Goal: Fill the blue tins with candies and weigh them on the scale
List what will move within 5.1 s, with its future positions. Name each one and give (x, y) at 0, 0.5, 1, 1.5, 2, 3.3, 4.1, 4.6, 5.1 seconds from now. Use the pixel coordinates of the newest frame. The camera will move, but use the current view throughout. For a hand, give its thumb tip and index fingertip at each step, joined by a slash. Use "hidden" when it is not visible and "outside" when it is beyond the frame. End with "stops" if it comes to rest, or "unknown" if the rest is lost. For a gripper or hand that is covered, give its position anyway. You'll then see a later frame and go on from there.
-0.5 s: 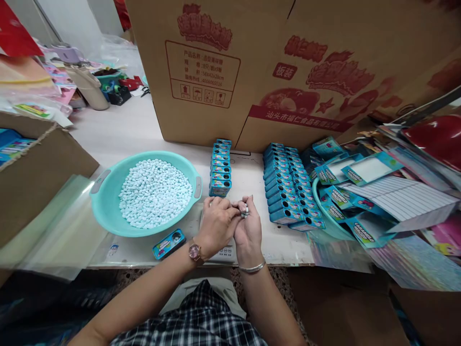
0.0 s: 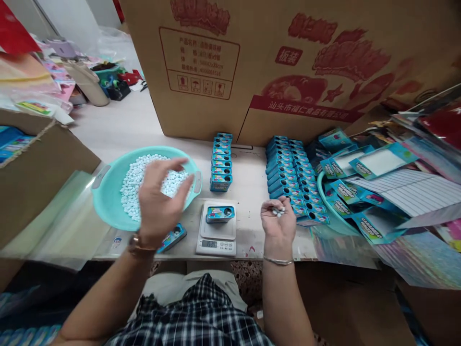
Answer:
blue candy tin: (220, 213) (220, 214) (225, 214) (226, 189) (220, 190) stops
blue candy tin: (171, 236) (171, 236) (171, 236) (171, 236) (171, 236) (170, 180) (135, 161) (128, 163) (124, 168)
handful of pale blue candies: (278, 211) (280, 215) (268, 209) (264, 211) (274, 215) (185, 186) hidden hidden (173, 174)
left hand: (197, 182)/(194, 166) (221, 216)/(222, 192) (222, 219)/(226, 198) (220, 195)/(224, 189) (192, 220)/(188, 193) (154, 178)/(185, 157) (165, 176)/(188, 157) (161, 175)/(187, 155) (155, 174)/(180, 148)
right hand: (283, 199)/(284, 200) (287, 202)/(286, 203) (275, 196)/(273, 200) (269, 196)/(269, 201) (278, 202)/(278, 206) (187, 173)/(188, 174) unknown

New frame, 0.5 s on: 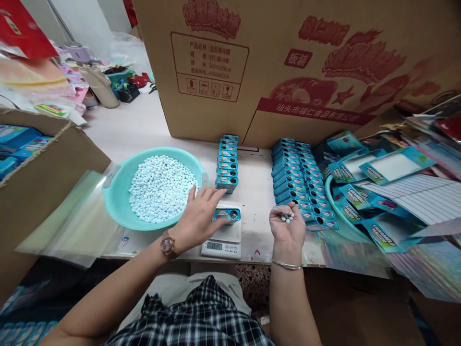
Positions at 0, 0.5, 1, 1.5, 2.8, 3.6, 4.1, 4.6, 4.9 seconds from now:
blue candy tin: (228, 215) (232, 215) (232, 190) (227, 191) stops
blue candy tin: (175, 236) (175, 236) (175, 236) (175, 236) (178, 181) (145, 162) (139, 164) (134, 169) (195, 176)
handful of pale blue candies: (287, 218) (274, 212) (271, 213) (280, 218) (192, 187) hidden hidden (180, 175) (215, 178)
left hand: (227, 218)/(229, 194) (229, 220)/(233, 200) (226, 196)/(229, 190) (199, 221)/(195, 194) (163, 179)/(193, 158) (173, 177)/(196, 158) (169, 175)/(194, 156) (164, 175)/(188, 149) (195, 185)/(197, 148)
right hand: (294, 204)/(294, 206) (282, 198)/(280, 203) (276, 199)/(275, 203) (285, 205)/(284, 209) (194, 174)/(195, 175) unknown

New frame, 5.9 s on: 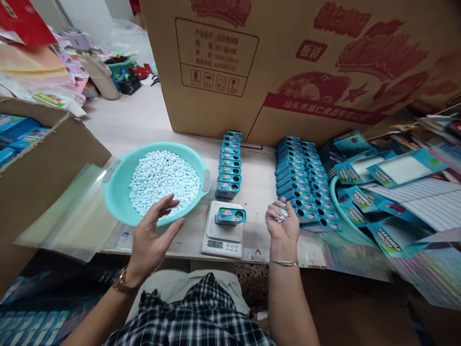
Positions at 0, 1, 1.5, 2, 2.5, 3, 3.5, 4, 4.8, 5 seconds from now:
blue candy tin: (230, 216) (239, 216) (238, 194) (236, 193) (233, 193) (233, 214) (227, 215) stops
handful of pale blue candies: (282, 214) (262, 218) hidden hidden hidden (260, 213) (273, 215) (270, 209) (257, 202) (265, 208)
left hand: (183, 218)/(173, 194) (233, 220)/(238, 202) (261, 210)/(262, 208) unknown
right hand: (285, 201)/(286, 201) (271, 205)/(269, 207) unknown

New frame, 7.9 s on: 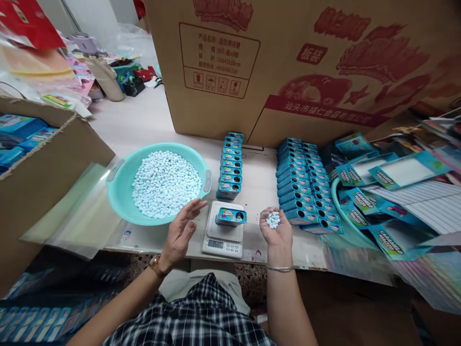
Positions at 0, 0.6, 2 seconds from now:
handful of pale blue candies: (273, 220) (273, 220) (293, 236)
left hand: (195, 220)/(198, 200) (207, 226)/(206, 205) (204, 215)/(202, 195)
right hand: (278, 210)/(279, 210) (278, 206)/(278, 211) (297, 219)/(288, 216)

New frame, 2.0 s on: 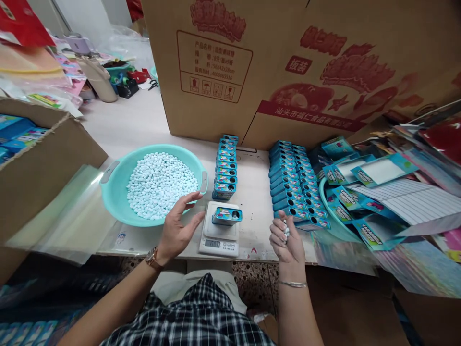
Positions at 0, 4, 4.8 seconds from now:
blue candy tin: hidden outside (140, 201)
right hand: (289, 216)/(281, 213) (194, 169)/(192, 169) (157, 176)/(154, 172)

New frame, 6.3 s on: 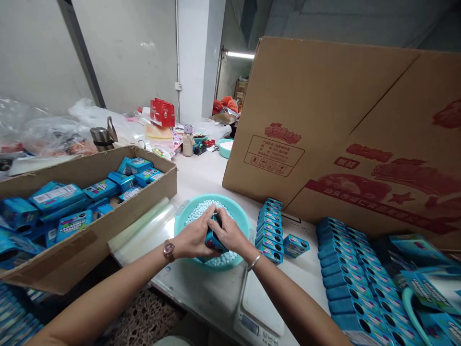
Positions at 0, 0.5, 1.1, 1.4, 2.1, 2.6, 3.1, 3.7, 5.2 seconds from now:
blue candy tin: (215, 235) (185, 220) (199, 223) (202, 229) (211, 215) (213, 209) (213, 210) (204, 225) (211, 209)
left hand: (218, 256)/(218, 209) (188, 212)/(175, 207) (207, 225)/(197, 207) (206, 236)/(210, 223) (218, 220)/(211, 203) (215, 220)/(210, 201) (213, 221)/(210, 202) (203, 234)/(206, 219) (213, 220)/(209, 201)
right hand: (211, 221)/(210, 212) (190, 257)/(182, 248) (216, 218)/(215, 209) (225, 210)/(223, 206) (219, 196)/(220, 199) (220, 196)/(219, 199) (218, 195)/(216, 199) (224, 205)/(222, 206) (214, 195)/(212, 198)

